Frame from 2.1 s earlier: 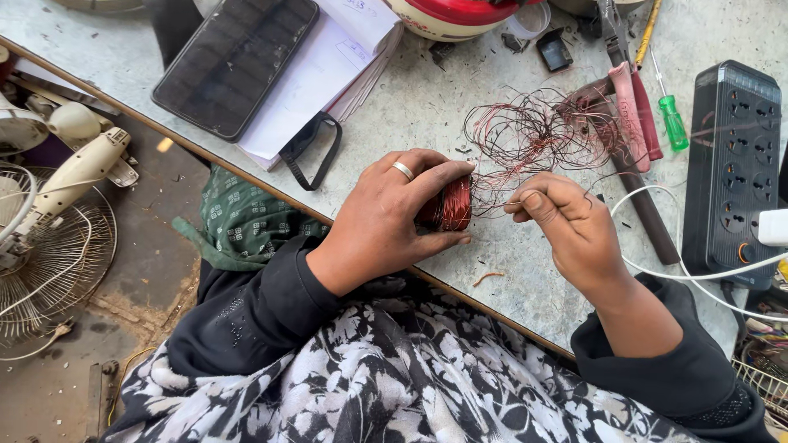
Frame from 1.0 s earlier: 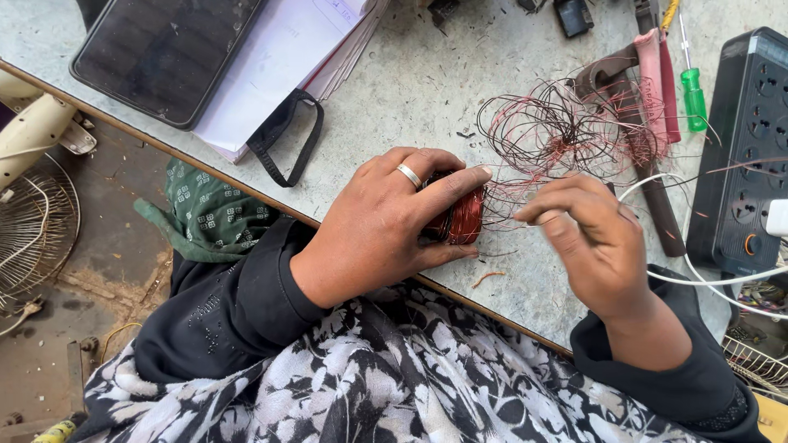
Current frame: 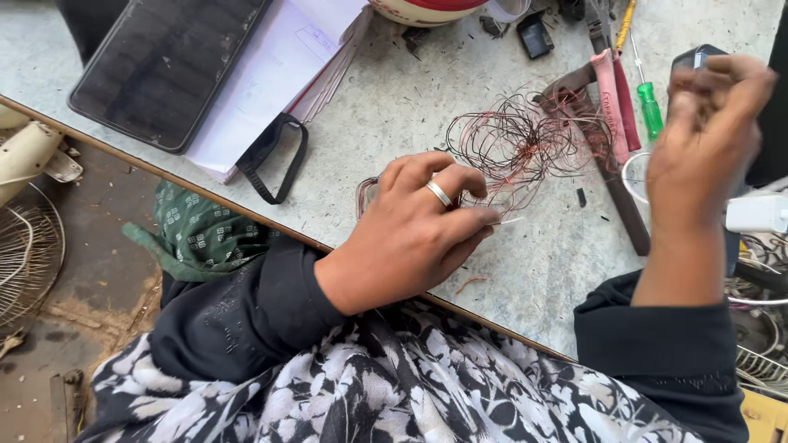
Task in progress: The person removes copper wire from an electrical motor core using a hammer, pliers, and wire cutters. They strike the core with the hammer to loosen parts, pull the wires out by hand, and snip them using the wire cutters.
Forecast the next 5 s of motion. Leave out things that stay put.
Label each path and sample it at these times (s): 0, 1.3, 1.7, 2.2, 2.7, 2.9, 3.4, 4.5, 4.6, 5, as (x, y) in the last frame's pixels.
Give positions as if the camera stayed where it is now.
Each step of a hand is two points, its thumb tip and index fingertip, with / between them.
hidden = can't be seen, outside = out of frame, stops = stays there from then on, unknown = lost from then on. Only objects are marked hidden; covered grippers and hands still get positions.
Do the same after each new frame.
copper-wound motor core: hidden (443, 212) (448, 216) (438, 227) (438, 227) (438, 227) (434, 214) (449, 202) (450, 203) (450, 214)
pliers with pink and red handles: (608, 76) (619, 81) (656, 65) (719, 70) (695, 221) (686, 275) (499, 277) (471, 266) (473, 267) (484, 276)
left hand: (485, 236)/(493, 217) (468, 219)/(476, 185) (444, 218)/(468, 193) (420, 185)/(436, 165) (426, 201)/(435, 181) (447, 237)/(453, 206) (438, 214)/(451, 187) (452, 259)/(458, 245) (452, 258)/(458, 246) (439, 236)/(435, 222)
right hand: (693, 100)/(707, 75) (645, 119)/(648, 94) (680, 101)/(693, 83) (729, 114)/(722, 111) unknown

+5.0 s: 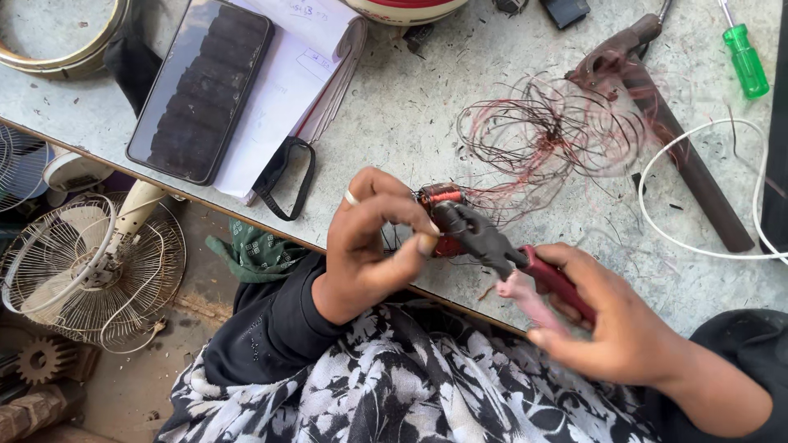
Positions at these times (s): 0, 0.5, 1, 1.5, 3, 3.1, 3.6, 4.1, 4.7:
copper-wound motor core: (442, 219) (442, 212) (426, 188) hidden hidden hidden hidden hidden hidden
tangle of loose copper wire: (545, 133) (545, 133) (545, 133) (545, 133) (501, 152) (502, 149) (545, 101) (572, 157) (588, 185)
pliers with pink and red handles: (515, 268) (574, 262) (585, 294) (590, 346) (599, 221) stops
left hand: (432, 243)/(426, 230) (405, 212)/(404, 202) (433, 233)/(438, 229) (410, 206)/(410, 194) (486, 217)/(504, 137) (474, 206)/(484, 127) (427, 182)/(486, 150) (615, 164)/(651, 70) outside
right hand: (544, 335)/(536, 255) (622, 274)/(548, 260) (647, 321)/(567, 273) (638, 372)/(588, 309) (755, 243)/(743, 214) (746, 207)/(735, 175) outside outside outside

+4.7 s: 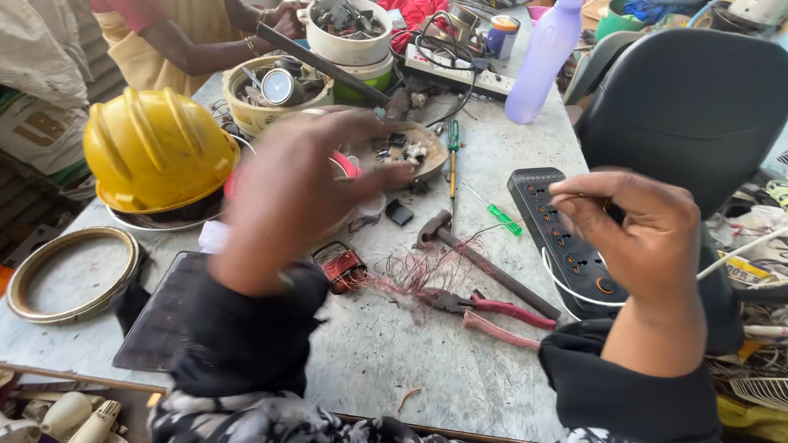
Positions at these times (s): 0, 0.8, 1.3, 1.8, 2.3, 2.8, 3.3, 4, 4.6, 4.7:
tangle of loose copper wire: (404, 277) (345, 250) (340, 238) (241, 232) (322, 241) (332, 252) (364, 346) (387, 357) (405, 322) (401, 322)
left hand: (408, 193)/(383, 145) (334, 87)/(345, 89) (347, 110)/(335, 109) (239, 111)/(236, 111) (353, 102)/(335, 106) (351, 150)/(344, 123) (494, 226)/(507, 180) (505, 248)/(503, 174) (427, 154)/(433, 138) (427, 161)/(436, 146)
right hand: (554, 195)/(562, 180) (660, 134)/(661, 126) (628, 225)/(611, 220) (740, 174)/(758, 137) (646, 208)/(621, 172) (702, 214)/(676, 203) (628, 230)/(607, 214) (672, 195)/(678, 175) (628, 243)/(623, 236) (618, 244)/(612, 238)

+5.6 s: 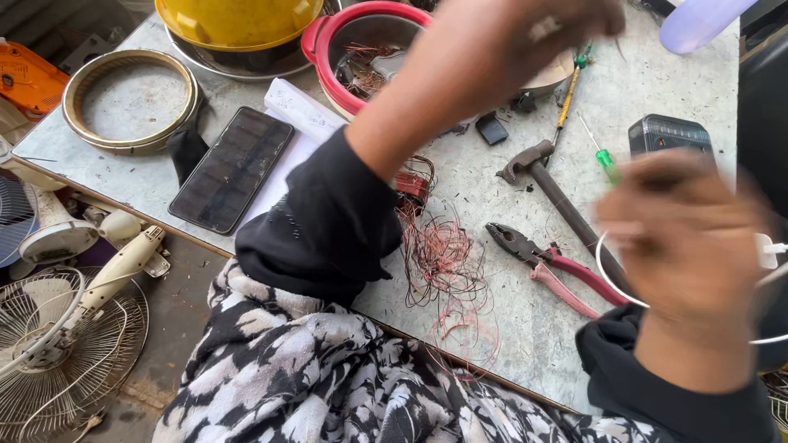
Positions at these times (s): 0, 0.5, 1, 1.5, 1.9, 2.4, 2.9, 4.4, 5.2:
tangle of loose copper wire: (441, 258) (451, 259) (498, 244) (497, 195) (489, 193) (503, 213) (481, 204) (446, 197) (454, 208)
right hand: (616, 184)/(603, 171) (633, 148)/(628, 129) outside (603, 177)/(591, 173) (607, 191)/(587, 200) (575, 160)/(610, 122) (773, 186)/(730, 185) (642, 320)/(639, 319) (518, 238)/(529, 240)

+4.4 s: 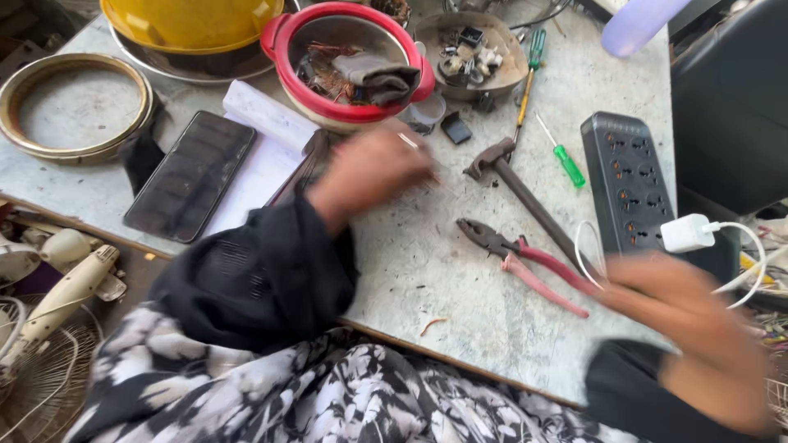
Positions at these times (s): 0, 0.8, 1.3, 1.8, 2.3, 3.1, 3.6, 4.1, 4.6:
copper-wound motor core: (371, 154) (371, 154) (387, 163) (403, 171) (418, 180) (415, 191) (405, 181) (409, 169) (383, 198)
tangle of loose copper wire: (419, 187) (428, 198) (453, 217) (447, 222) (446, 188) (454, 195) (474, 160) (474, 151) (463, 199)
left hand: (438, 189)/(434, 174) (440, 190)/(430, 174) (461, 205)/(453, 188) (450, 226)/(447, 208) (422, 198)/(417, 158) (406, 204)/(397, 187) (402, 198)/(397, 184) (392, 179)/(410, 171) (379, 222)/(394, 209)
right hand: (608, 295)/(604, 294) (490, 225)/(500, 226) (670, 200)/(636, 193) (482, 248)/(495, 245) (532, 184)/(522, 183) (462, 214)/(463, 192) (531, 183)/(530, 146) (500, 170)/(483, 161) (562, 192)/(542, 170)

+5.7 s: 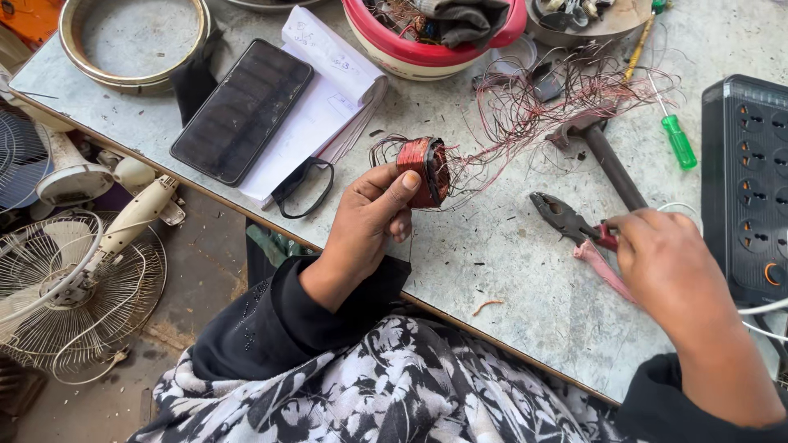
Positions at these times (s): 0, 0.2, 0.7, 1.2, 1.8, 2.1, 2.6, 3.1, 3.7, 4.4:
copper-wound motor core: (422, 172) (425, 175) (434, 182) (459, 196) (454, 211) (447, 212) (445, 209) (455, 219) (455, 223) (458, 209)
pliers with pink and red handles: (591, 241) (592, 243) (583, 240) (576, 288) (536, 288) (519, 286) (512, 282) (498, 281) (502, 266) (522, 229)
left hand: (410, 177)/(429, 173) (414, 181)/(433, 178) (427, 195)/(438, 189) (459, 232)/(456, 206) (455, 237)/(443, 219) (429, 246)/(399, 192) (441, 240)/(434, 207) (466, 247)/(453, 216) (467, 251)/(452, 226) (458, 243)/(454, 221)
right hand: (618, 236)/(614, 220) (600, 256)/(610, 225) (592, 231)/(598, 212) (554, 306)/(532, 257) (515, 314)/(533, 256) (519, 309)/(530, 256) (523, 308)/(529, 249) (505, 300)/(515, 244) (501, 290)/(517, 239) (514, 245)/(517, 192)

